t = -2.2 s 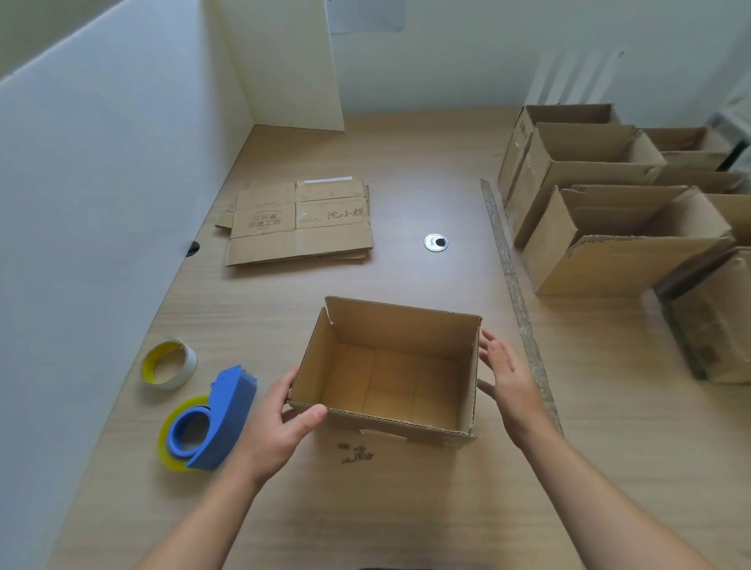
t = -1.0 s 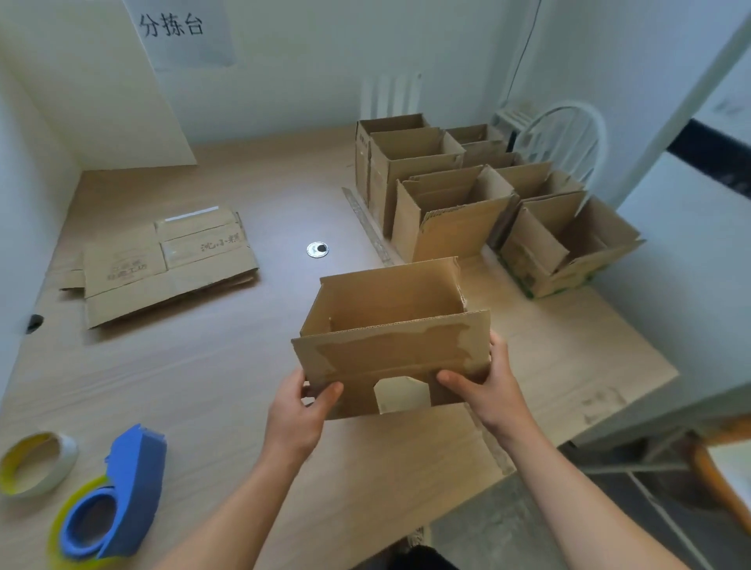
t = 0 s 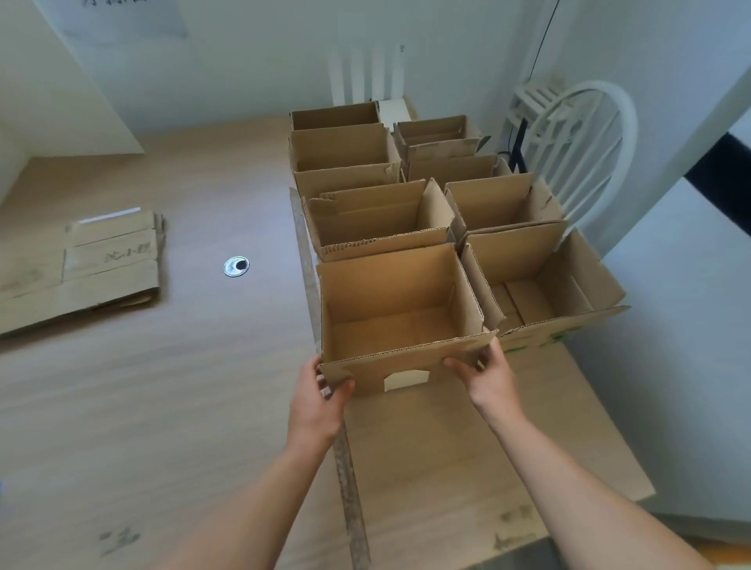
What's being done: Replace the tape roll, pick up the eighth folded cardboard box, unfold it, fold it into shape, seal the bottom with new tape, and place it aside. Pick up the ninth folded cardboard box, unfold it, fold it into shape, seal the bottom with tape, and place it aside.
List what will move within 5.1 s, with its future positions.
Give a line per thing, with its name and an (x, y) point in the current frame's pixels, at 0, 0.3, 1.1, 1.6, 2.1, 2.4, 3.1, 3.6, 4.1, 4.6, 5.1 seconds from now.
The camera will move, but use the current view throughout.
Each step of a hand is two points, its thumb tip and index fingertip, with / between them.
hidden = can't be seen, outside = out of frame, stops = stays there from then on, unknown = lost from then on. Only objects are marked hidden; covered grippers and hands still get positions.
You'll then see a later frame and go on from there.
open brown cardboard box with a pale patch: (399, 320) (400, 317) (428, 306) stops
printed cardboard box with white label marked 09: (68, 268) (68, 268) (68, 268) (68, 268) (68, 268) (67, 270) (92, 284) (67, 311) (92, 431) (72, 474) (52, 456)
left hand: (349, 380)/(332, 358) (352, 374)/(339, 359) (272, 403)/(264, 374) (43, 404)/(40, 377) outside outside outside outside outside outside outside
right hand: (444, 364)/(463, 333) (453, 350)/(469, 348) (331, 414)/(336, 393) (114, 368)/(134, 346) (53, 291)/(81, 285) (100, 270)/(122, 266) (133, 250)/(149, 254) (155, 304)/(145, 290) (160, 404)/(183, 379) (138, 426)/(163, 384) (87, 413)/(101, 370)

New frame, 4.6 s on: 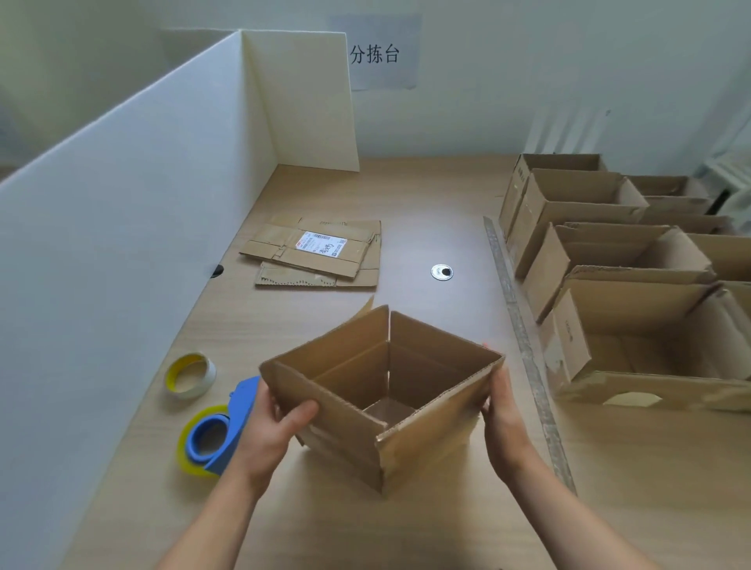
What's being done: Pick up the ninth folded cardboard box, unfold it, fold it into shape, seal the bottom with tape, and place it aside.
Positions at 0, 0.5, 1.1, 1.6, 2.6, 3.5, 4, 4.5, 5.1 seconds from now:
printed cardboard box with white label marked 09: (384, 394) (372, 375) (379, 374) (377, 372) (378, 389) (381, 385) (387, 383) (400, 382) (358, 400)
left hand: (316, 407)/(302, 372) (331, 400)/(318, 363) (340, 415)/(335, 381) (328, 384)/(293, 335) (308, 363)/(316, 345) (346, 402)/(338, 368) (347, 376)/(346, 347) (353, 364)/(357, 336) (314, 393)/(318, 360)
right hand: (495, 362)/(475, 341) (443, 344)/(453, 316) (434, 355)/(443, 324) (452, 289)/(447, 271) (424, 361)/(425, 324) (420, 361)/(428, 340) (421, 356)/(426, 325) (433, 364)/(442, 332) (385, 398)/(395, 362)

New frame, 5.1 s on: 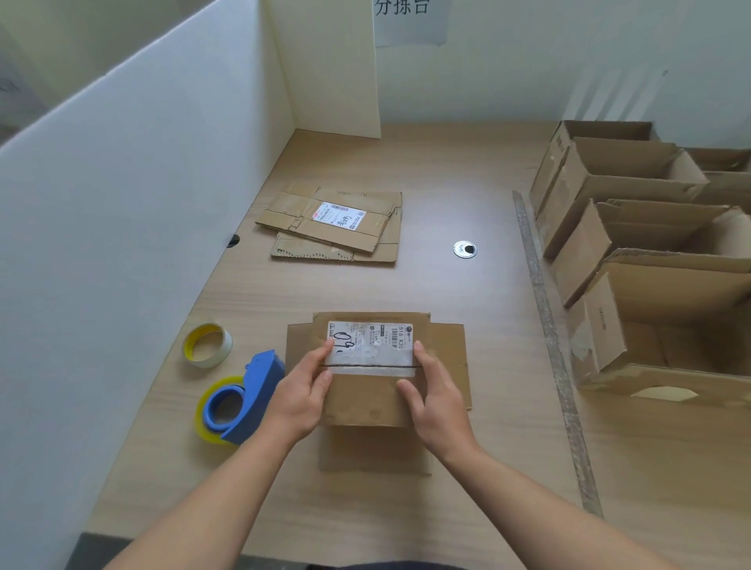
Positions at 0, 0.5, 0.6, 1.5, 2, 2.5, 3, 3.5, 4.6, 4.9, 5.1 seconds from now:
printed cardboard box with white label marked 09: (373, 380) (373, 415) (372, 425) (368, 395) (364, 393) (357, 387) (363, 387) (371, 389) (371, 395) stops
blue tape dispenser with yellow tape roll: (243, 401) (243, 401) (243, 401) (243, 401) (249, 393) (276, 379) (266, 368) (322, 376) (333, 368) (347, 370) (351, 372)
left hand: (328, 371)/(334, 338) (328, 421)/(332, 386) (331, 428)/(335, 396) (289, 379)/(279, 348) (260, 403)/(251, 363) (269, 383)/(269, 339) (267, 378)/(269, 329) (310, 398)/(340, 376) (349, 356)/(377, 335) (368, 358)/(388, 333) (373, 361)/(392, 334)
right hand: (401, 380)/(413, 344) (406, 432)/(413, 390) (406, 437)/(410, 397) (356, 402)/(357, 381) (358, 400)/(371, 367) (363, 386)/(368, 351) (368, 386)/(370, 351) (375, 383)/(378, 345) (422, 364)/(420, 372) (443, 373)/(440, 382) (442, 376)/(439, 384)

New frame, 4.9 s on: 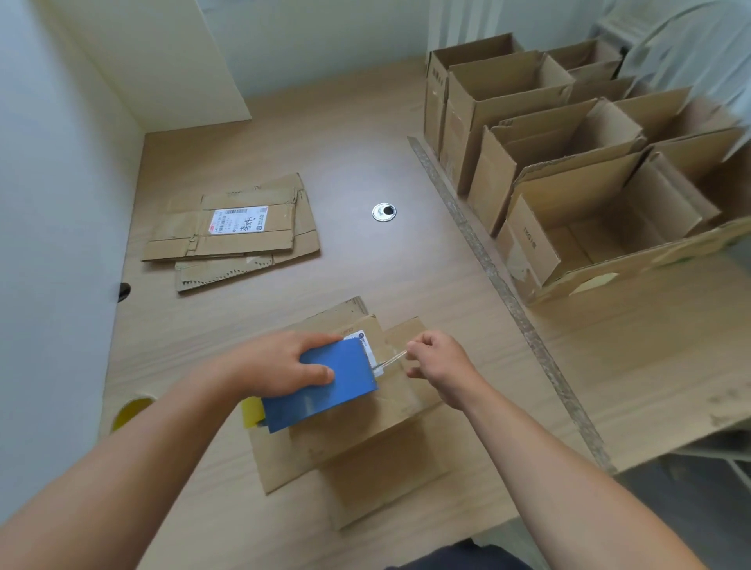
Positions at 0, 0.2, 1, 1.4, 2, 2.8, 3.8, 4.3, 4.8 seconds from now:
printed cardboard box with white label marked 09: (350, 403) (350, 403) (347, 404) (338, 407) (331, 410) (317, 411) (305, 407) (301, 407) (294, 412)
blue tape dispenser with yellow tape roll: (315, 384) (320, 385) (319, 386) (258, 404) (238, 427) (154, 454) (217, 446) (231, 449) (231, 457)
left hand: (332, 367)/(343, 331) (338, 368)/(347, 330) (340, 366)/(344, 329) (280, 385)/(298, 347) (260, 408)/(276, 363) (182, 438)/(214, 392) (241, 428)/(253, 388) (242, 419)/(255, 404) (242, 427)/(261, 392)
right hand: (410, 346)/(411, 355) (409, 348)/(410, 358) (378, 350)/(387, 354) (381, 352)/(385, 333) (342, 395)/(338, 359) (343, 395)/(341, 358) (319, 389)/(325, 353) (318, 392)/(321, 355) (302, 426)/(312, 374)

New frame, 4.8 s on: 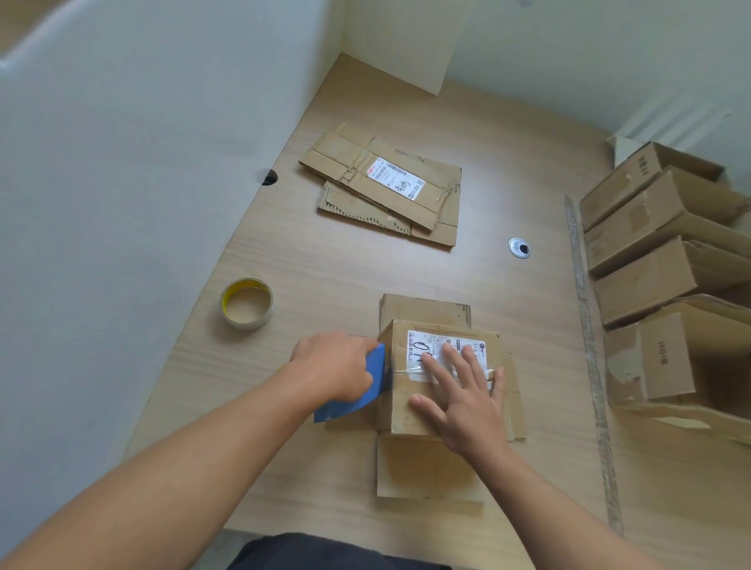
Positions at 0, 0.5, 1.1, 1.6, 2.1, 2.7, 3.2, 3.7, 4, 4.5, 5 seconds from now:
printed cardboard box with white label marked 09: (442, 383) (443, 382) (439, 387) (437, 386) (440, 381) (467, 375) (471, 364) (465, 361) (464, 369) stops
blue tape dispenser with yellow tape roll: (351, 384) (347, 386) (348, 394) (336, 359) (345, 347) (355, 353) (373, 362) (412, 372) (425, 392) (448, 406) (473, 408)
left hand: (362, 364)/(380, 342) (355, 367)/(370, 343) (358, 379)/(373, 346) (345, 340)/(349, 300) (352, 331)/(356, 290) (363, 339)/(371, 295) (373, 356)/(384, 305) (407, 379)/(421, 323) (425, 413)/(439, 366) (432, 432)/(469, 392) (458, 419)/(495, 365)
right hand: (415, 394)/(425, 353) (416, 387)/(428, 360) (419, 400)/(430, 376) (431, 400)/(440, 376) (388, 395)/(413, 347) (425, 421)/(436, 385) (451, 427)/(451, 389) (483, 428)/(469, 384) (474, 393)/(470, 354) (470, 379)/(470, 382) (511, 387)/(517, 403)

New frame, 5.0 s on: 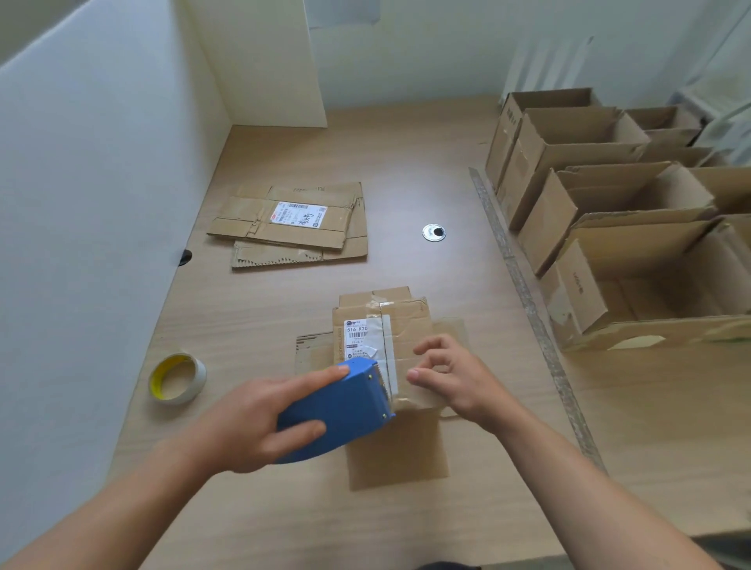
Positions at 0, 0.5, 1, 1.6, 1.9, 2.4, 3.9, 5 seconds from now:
printed cardboard box with white label marked 09: (385, 367) (385, 367) (385, 367) (385, 367) (385, 367) (382, 360) (380, 358) (378, 345)
blue tape dispenser with yellow tape roll: (331, 410) (305, 429) (319, 413) (322, 407) (323, 407) (323, 410) (253, 423) (294, 409)
left hand: (321, 426)/(343, 361) (309, 425)/(342, 371) (338, 403)/(358, 366) (345, 391)/(360, 359) (346, 393)/(361, 360) (342, 396)/(359, 360) (268, 409)/(287, 370) (298, 393)/(309, 352)
right hand: (406, 373)/(420, 386) (457, 400)/(468, 416) (453, 390)/(465, 412) (449, 392)/(458, 404) (438, 406)/(437, 414) (433, 394)/(419, 350) (403, 398)/(387, 364) (361, 403)/(335, 375)

